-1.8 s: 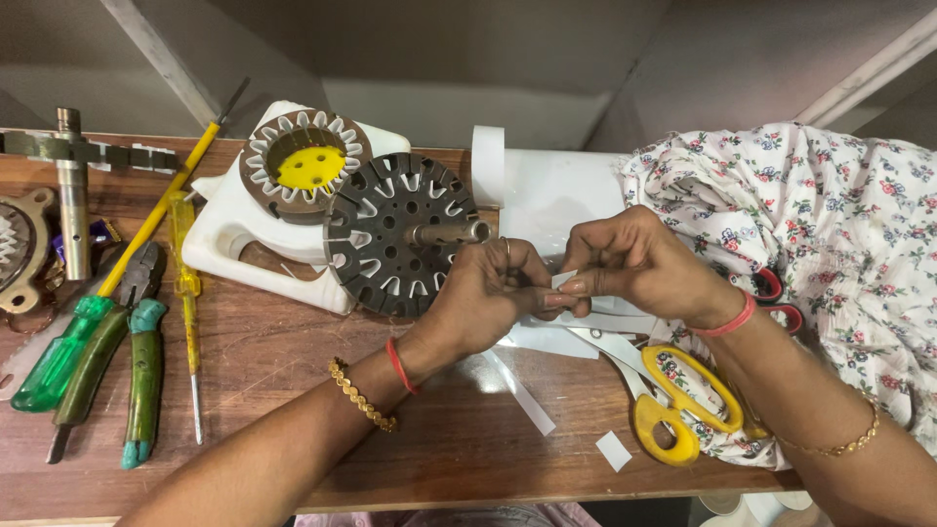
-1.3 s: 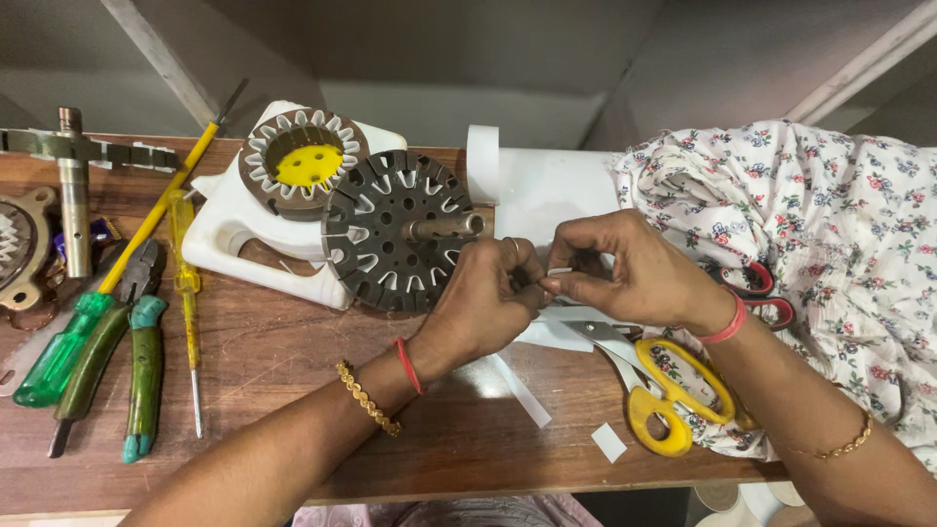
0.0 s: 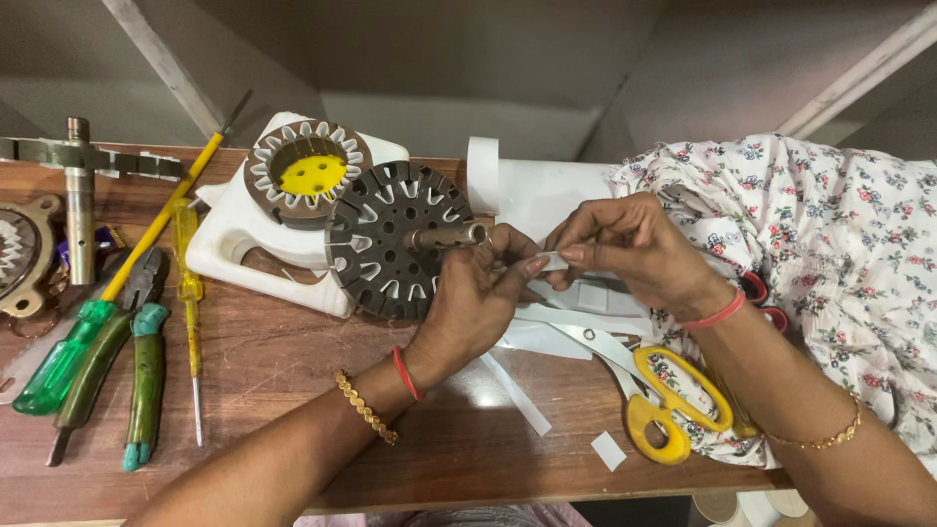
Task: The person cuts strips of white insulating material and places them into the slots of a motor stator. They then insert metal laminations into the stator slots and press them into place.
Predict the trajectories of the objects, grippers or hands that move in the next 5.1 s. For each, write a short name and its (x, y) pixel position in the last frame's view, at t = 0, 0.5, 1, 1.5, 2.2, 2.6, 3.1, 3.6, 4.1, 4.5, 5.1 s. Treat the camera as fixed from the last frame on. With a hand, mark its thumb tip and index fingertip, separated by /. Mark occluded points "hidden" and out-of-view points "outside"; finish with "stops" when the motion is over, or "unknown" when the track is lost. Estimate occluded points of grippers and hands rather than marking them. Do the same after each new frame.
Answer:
small white insulating paper piece: (552, 262) (547, 280) (546, 283) (546, 282) (543, 288) (538, 289) (538, 285) (539, 283) (539, 290) (558, 281) hidden
scissors with red and black handles: (754, 300) (754, 300) (754, 300) (754, 300) (754, 300) (754, 300) (754, 300) (754, 300) (754, 300) (729, 304) (708, 308)
left hand: (539, 263)/(539, 268) (535, 264)/(546, 263) (533, 269)/(546, 265) (555, 267)/(541, 276) (533, 269)/(537, 272) (538, 264)/(538, 275) (527, 262)/(526, 269) (547, 254)/(542, 279) (546, 256)/(547, 285) (545, 256)/(548, 264) (551, 237)/(547, 231)
right hand: (569, 254)/(562, 255) (567, 285)/(564, 283) (557, 284)/(562, 282) (550, 281)/(563, 286) (547, 280)/(560, 284) (548, 283)/(558, 285) (546, 283)/(558, 286) (542, 284)/(568, 289) (548, 297)/(567, 300) (569, 288)/(574, 275) (602, 297)/(597, 270)

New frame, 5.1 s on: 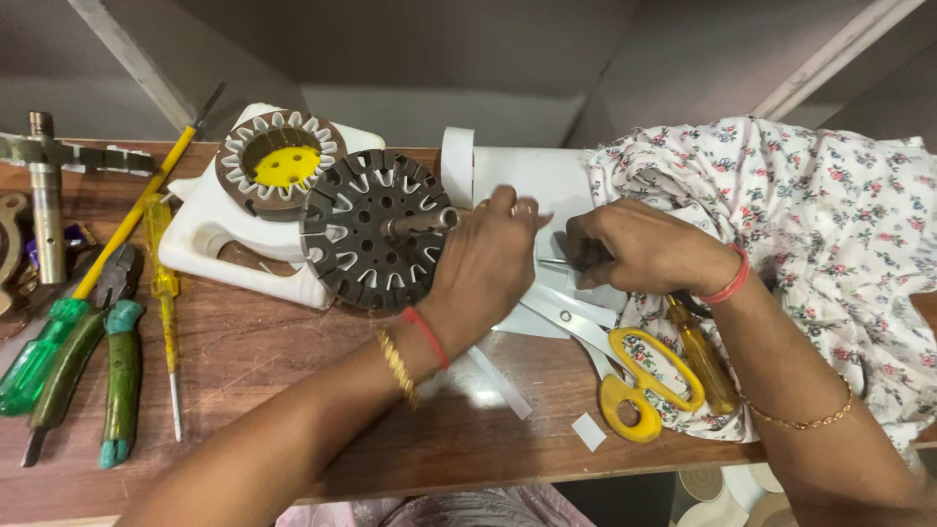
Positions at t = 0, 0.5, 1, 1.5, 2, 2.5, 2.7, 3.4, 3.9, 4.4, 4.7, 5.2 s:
scissors with red and black handles: (685, 297) (706, 288) (719, 245) (715, 258) (714, 268) (708, 263) (707, 265) (690, 260) (706, 245) (701, 252) (703, 253) (705, 260)
left hand: (532, 229)/(528, 223) (521, 303)/(530, 254) (547, 308)/(527, 263) (527, 299)/(515, 261) (532, 258)/(506, 195) (552, 295)/(515, 267) (590, 306)/(533, 257) (596, 338)/(557, 264) (572, 333)/(536, 254) (506, 287)/(533, 231) (508, 292)/(517, 279) (538, 296)/(528, 274)
right hand: (585, 288)/(579, 261) (591, 278)/(592, 259) (595, 238)/(583, 225) (590, 238)/(566, 224) (592, 226)/(580, 208) (581, 227)/(579, 209) (586, 231)/(575, 208) (547, 224)/(574, 210) (584, 221)/(581, 218) (577, 234)/(575, 226) (582, 234)/(573, 223) (581, 240)/(571, 224)

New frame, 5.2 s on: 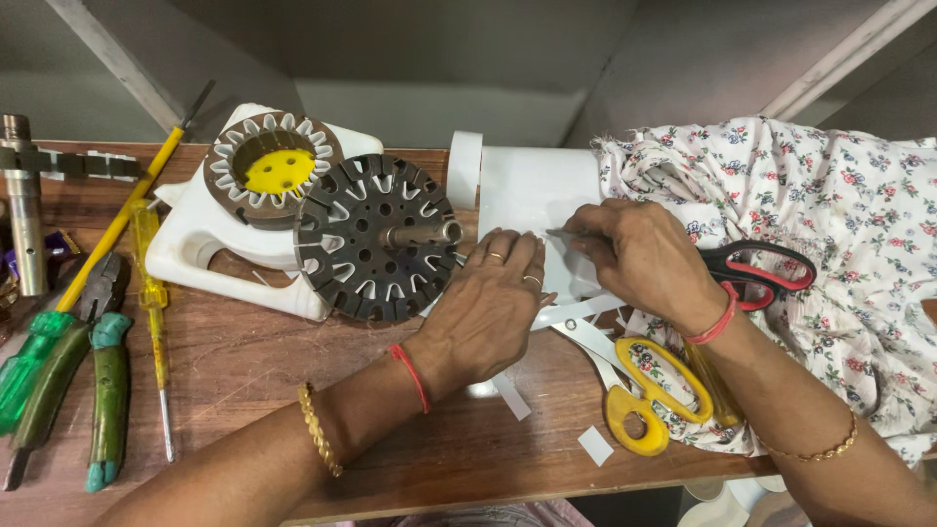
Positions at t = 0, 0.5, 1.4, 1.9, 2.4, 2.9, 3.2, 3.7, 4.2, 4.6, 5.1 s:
scissors with red and black handles: (710, 265) (704, 266) (694, 272) (694, 282) (693, 285) (691, 286) (689, 287) (685, 286) (702, 268) (696, 259) (693, 266)
left hand: (540, 301)/(528, 278) (535, 304)/(537, 251) (552, 314)/(529, 304) (555, 327)/(515, 312) (546, 328)/(506, 319) (542, 322)/(513, 318) (544, 319)/(518, 309) (552, 316)/(517, 314) (527, 301)/(535, 257) (527, 302)/(536, 255) (518, 285)/(532, 181)
right hand: (583, 244)/(572, 227) (586, 245)/(574, 231) (588, 262)/(556, 245) (579, 260)/(558, 244) (587, 256)/(567, 238) (583, 250)/(566, 237) (580, 253)/(566, 238) (582, 250)/(572, 232) (585, 240)/(577, 234) (575, 246)/(570, 241) (582, 260)/(564, 246)

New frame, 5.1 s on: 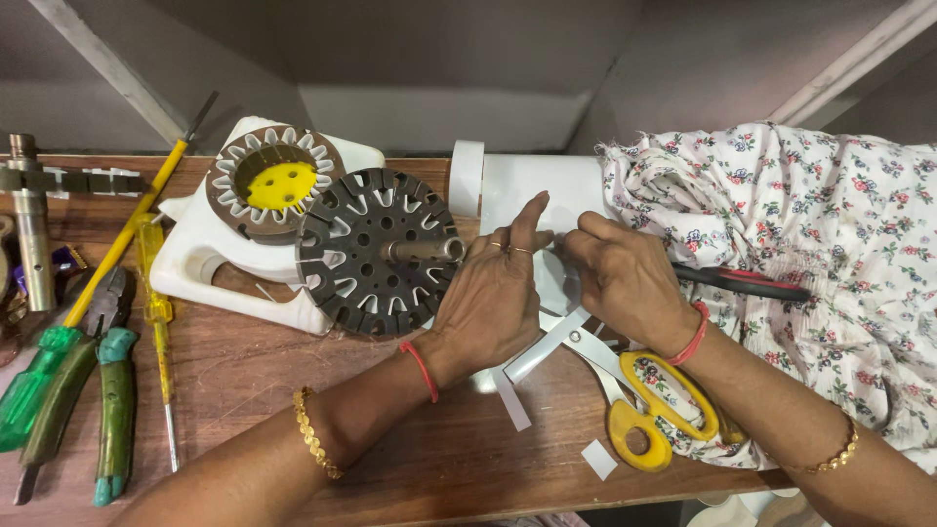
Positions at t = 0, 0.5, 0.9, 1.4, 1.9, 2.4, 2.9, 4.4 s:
scissors with red and black handles: (695, 275) (696, 275) (687, 282) (685, 282) (690, 280) (680, 280) (681, 282) (705, 343)
left hand: (520, 293)/(534, 191) (521, 287)/(534, 191) (530, 290)/(535, 203) (533, 295)/(529, 209) (529, 289)/(525, 203) (535, 300)/(526, 210) (549, 304)/(531, 210) (517, 269)/(518, 194)
right hand: (585, 267)/(567, 254) (579, 257)/(570, 250) (589, 264)/(568, 247) (591, 272)/(575, 265) (581, 258)/(568, 250) (588, 267)/(571, 256) (589, 274)/(576, 264) (537, 266)/(554, 242)

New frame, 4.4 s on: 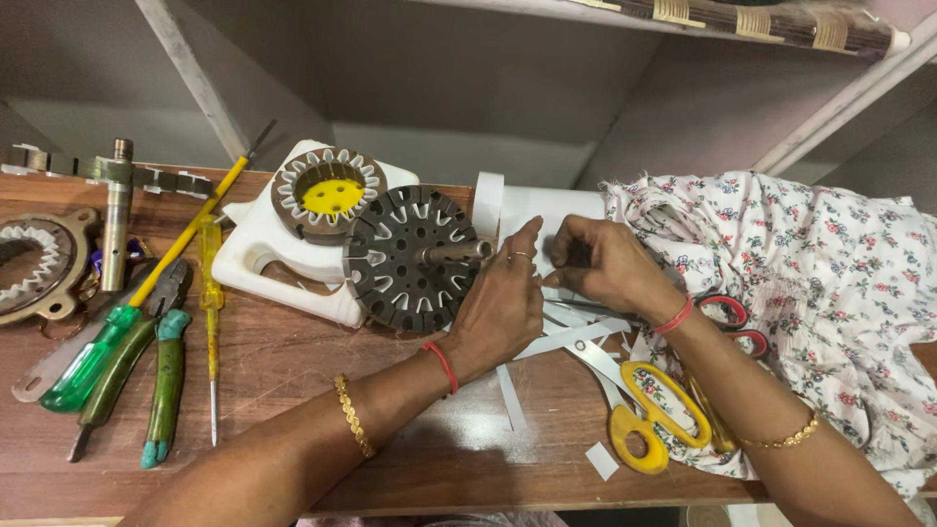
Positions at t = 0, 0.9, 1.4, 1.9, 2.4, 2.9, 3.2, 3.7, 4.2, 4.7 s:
left hand: (529, 283)/(534, 214) (529, 290)/(544, 231) (525, 292)/(543, 223) (529, 285)/(543, 225) (534, 273)/(544, 226) (548, 268)/(537, 252) (554, 278)/(543, 239) (533, 275)/(550, 236) (541, 282)/(544, 221) (549, 281)/(547, 223)
right hand: (547, 281)/(564, 260) (544, 282)/(565, 255) (548, 281)/(564, 254) (547, 279)/(559, 249) (550, 278)/(560, 244) (569, 286)/(561, 249) (556, 287)/(561, 259) (559, 286)/(550, 256) (553, 293)/(555, 251) (562, 281)/(558, 255)

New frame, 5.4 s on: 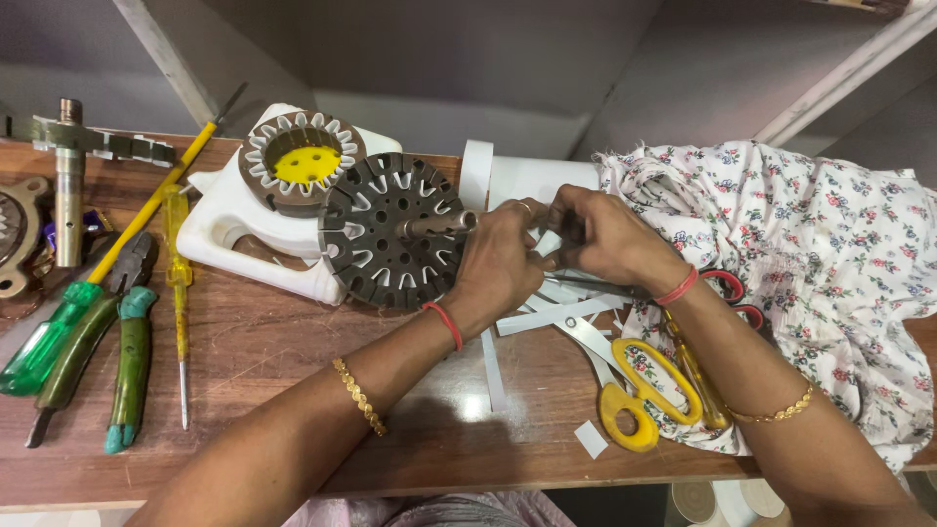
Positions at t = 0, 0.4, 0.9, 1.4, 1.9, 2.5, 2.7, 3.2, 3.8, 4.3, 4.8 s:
small white insulating paper piece: (548, 243) (555, 237) (557, 226) (555, 228) (552, 230) (552, 232) (553, 235) (559, 234) (571, 239) (518, 217) (519, 224)
left hand: (550, 261)/(545, 218) (543, 240)/(551, 230) (539, 235)/(554, 221) (553, 235)/(547, 226) (542, 233)/(544, 224) (547, 226)/(545, 226) (549, 229)/(546, 228) (568, 237)/(558, 230) (581, 350)/(569, 313) (400, 199)/(351, 158) (415, 214)/(364, 191)
right hand: (559, 263)/(563, 231) (565, 257)/(565, 232) (571, 231)/(565, 204) (571, 235)/(564, 215) (569, 245)/(559, 218) (567, 243)/(559, 228) (567, 244)/(561, 232) (570, 241)/(565, 231) (587, 244)/(585, 239) (535, 220)/(533, 214) (532, 227)/(528, 224)

